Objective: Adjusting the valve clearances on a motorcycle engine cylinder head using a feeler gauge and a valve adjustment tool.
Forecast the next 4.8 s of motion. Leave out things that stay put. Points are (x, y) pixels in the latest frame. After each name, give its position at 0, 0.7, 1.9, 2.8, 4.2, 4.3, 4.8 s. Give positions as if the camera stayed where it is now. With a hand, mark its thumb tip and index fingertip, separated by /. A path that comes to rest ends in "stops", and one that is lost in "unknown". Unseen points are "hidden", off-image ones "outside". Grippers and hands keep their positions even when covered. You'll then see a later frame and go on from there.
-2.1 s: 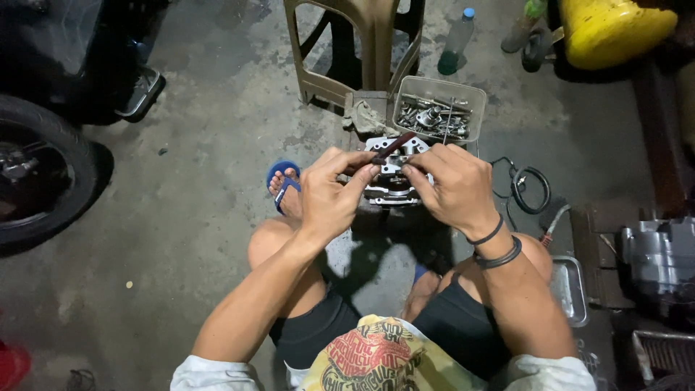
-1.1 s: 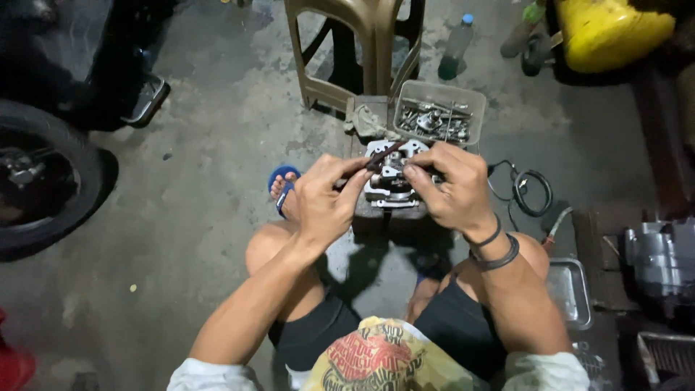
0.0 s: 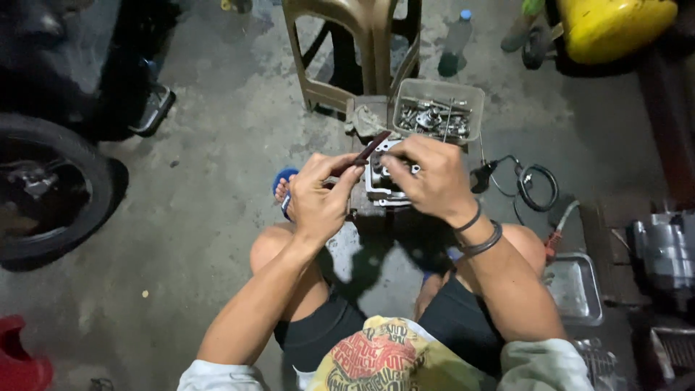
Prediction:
long red-orange blade: (354, 162) (370, 175) (440, 118) (443, 118) (427, 101) (433, 106) (422, 102)
small metal tool resembling a spark plug: (384, 160) (410, 143) (419, 165) (397, 171) (405, 160) (388, 160) (400, 151)
left hand: (356, 165)/(356, 157) (364, 158)/(355, 146) (374, 176)/(379, 184) (365, 177)/(368, 186) (359, 166)/(362, 172) (361, 167)/(361, 177) (358, 164)/(361, 168)
right hand: (387, 157)/(388, 161) (408, 137)/(404, 141) (417, 167)/(416, 169) (392, 166)/(395, 176) (401, 158)/(402, 166) (391, 160)/(393, 167) (397, 151)/(398, 158)

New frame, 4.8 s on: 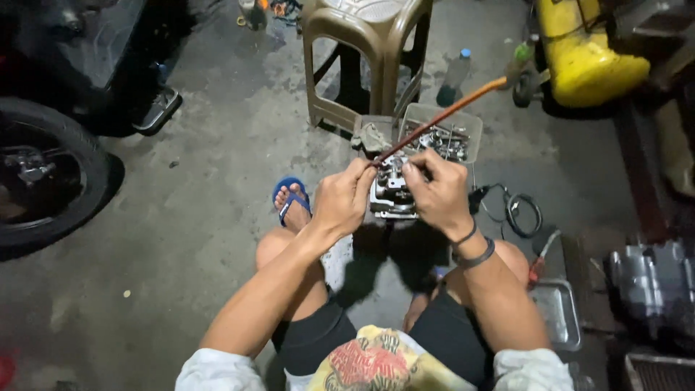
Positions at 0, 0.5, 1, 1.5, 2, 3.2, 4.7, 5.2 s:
long red-orange blade: (434, 121) (430, 120) (447, 106) (447, 108) (458, 140) stops
small metal tool resembling a spark plug: (410, 164) (395, 164) (431, 162) (418, 170) (403, 173) (399, 179) (406, 189) (395, 186)
left hand: (371, 172)/(373, 176) (372, 167)/(374, 177) (380, 174)/(394, 186) (372, 168)/(387, 158) (376, 174)/(385, 163) (376, 180)/(381, 167) (374, 184)/(383, 168) (380, 185)/(386, 169)
right hand: (408, 163)/(407, 170) (396, 165)/(397, 172) (435, 168)/(430, 169) (415, 170)/(417, 168) (403, 173)/(404, 171) (402, 180)/(407, 182) (405, 187)/(407, 189) (396, 189)/(401, 186)

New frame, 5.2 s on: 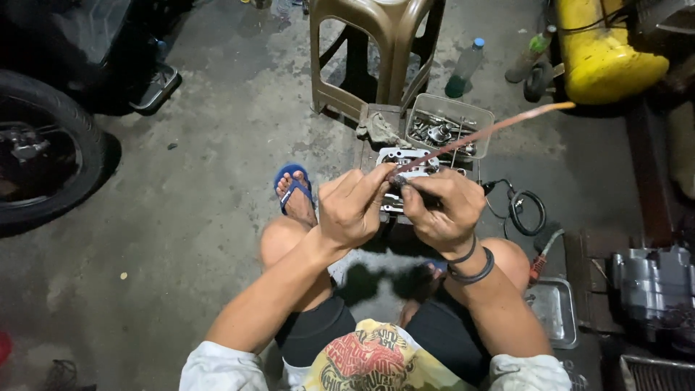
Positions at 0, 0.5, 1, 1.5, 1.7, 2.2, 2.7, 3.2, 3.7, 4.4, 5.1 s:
long red-orange blade: (476, 136) (477, 136) (479, 144) (474, 118) (461, 119) (449, 147) (422, 151) (374, 158) (401, 199) (416, 188) (416, 189)
small metal tool resembling a spark plug: (403, 182) (403, 182) (443, 167) (475, 137) (460, 170) (452, 158) (438, 160) (385, 216) (463, 184) (467, 179) (438, 189)
left hand: (388, 181)/(396, 164) (386, 179)/(394, 164) (380, 181)/(393, 170) (379, 166)/(392, 159) (381, 166)/(390, 151) (384, 173)/(386, 157) (372, 163)/(362, 139) (357, 140)/(355, 126) (415, 187)/(420, 181) (413, 194)/(423, 183) (410, 196)/(418, 187)
right hand: (405, 185)/(409, 183) (408, 183)/(411, 183) (437, 151)/(438, 159) (477, 137)/(471, 135) (478, 160)/(470, 155) (468, 156)/(465, 154) (448, 156)/(444, 153) (394, 220)/(392, 219) (468, 179)/(467, 182) (463, 178)/(466, 176) (438, 192)/(441, 193)

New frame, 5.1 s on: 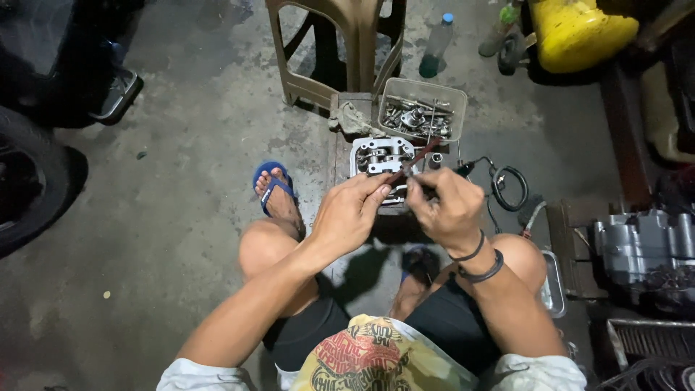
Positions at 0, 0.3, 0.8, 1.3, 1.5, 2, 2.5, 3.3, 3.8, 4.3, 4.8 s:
small metal tool resembling a spark plug: (414, 178) (414, 180) (430, 171) (432, 171) (434, 168) (418, 178) (424, 177) (420, 182) (466, 167) (449, 167) (447, 164)
left hand: (384, 189)/(393, 178) (386, 187)/(394, 176) (387, 190)/(393, 175) (386, 191)/(391, 175) (387, 191)/(392, 175) (386, 189)/(392, 175) (388, 189)/(395, 174) (392, 187)/(399, 173) (387, 181)/(398, 164) (382, 182)/(397, 169) (383, 186)/(387, 170)
right hand: (414, 181)/(418, 181) (416, 180)/(420, 180) (430, 167)/(434, 170) (431, 167)/(436, 172) (435, 165)/(439, 171) (416, 178)/(422, 183) (422, 175)/(428, 180) (420, 177)/(422, 183) (475, 156)/(475, 164) (450, 163)/(450, 168) (448, 160)/(450, 162)

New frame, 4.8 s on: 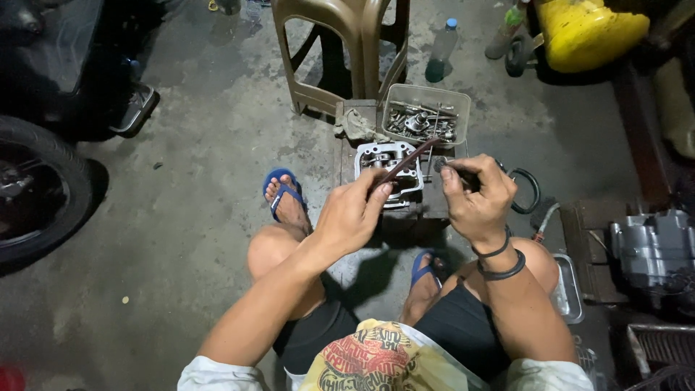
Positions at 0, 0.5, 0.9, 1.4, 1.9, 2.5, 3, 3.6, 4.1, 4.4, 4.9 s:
long red-orange blade: (387, 177) (362, 168) (354, 157) (345, 160) (360, 172) (346, 173) (343, 170) stops
small metal tool resembling a spark plug: (448, 167) (423, 168) (408, 176) (381, 197) (369, 218) (355, 224) (361, 226) (365, 218) (359, 220) (362, 235) (364, 222)
left hand: (385, 190)/(389, 175) (375, 176)/(388, 172) (343, 139)/(282, 104) (313, 121)/(344, 121) (368, 119)/(386, 143) (347, 125)/(369, 142) (332, 121)/(355, 135) (331, 123)/(354, 135) (333, 124)/(357, 137) (319, 124)/(344, 135) (322, 126)/(347, 135)
right hand: (449, 163)/(451, 165) (427, 168)/(428, 169) (411, 176)/(408, 177) (387, 193)/(385, 196) (371, 219)/(373, 214) (349, 221)/(355, 224) (352, 222)/(362, 224) (361, 218)/(367, 220) (356, 217)/(360, 221) (358, 230)/(367, 236) (358, 220)/(369, 225)

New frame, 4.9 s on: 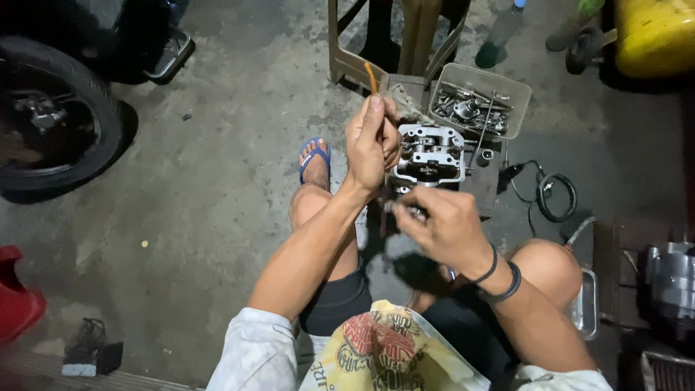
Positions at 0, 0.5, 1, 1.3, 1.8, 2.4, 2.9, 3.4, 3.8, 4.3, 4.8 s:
long red-orange blade: (382, 152) (383, 152) (397, 158) (400, 145) (455, 185) (493, 149) (482, 124) (462, 112) (462, 115) stops
small metal tool resembling a spark plug: (401, 209) (401, 211) (449, 169) (503, 155) (523, 141) (601, 113) (523, 126) (479, 124) (488, 119) (462, 135) (564, 93)
left hand: (372, 99)/(397, 113) (378, 97)/(399, 114) (400, 105)/(418, 123) (418, 79)/(433, 102) (500, 166)/(483, 179) (471, 175)/(472, 168) (460, 144)/(464, 148) (441, 130)/(449, 138) (442, 132)/(451, 138) (439, 135)/(448, 136) (440, 137)/(448, 139)
right hand: (395, 205)/(404, 212) (393, 209)/(403, 210) (446, 164)/(448, 168) (525, 154)/(505, 144) (505, 136)/(512, 111) (579, 111)/(568, 100) (514, 121)/(527, 123) (476, 126)/(478, 129) (487, 120)/(490, 126) (460, 135)/(467, 145) (562, 83)/(569, 92)

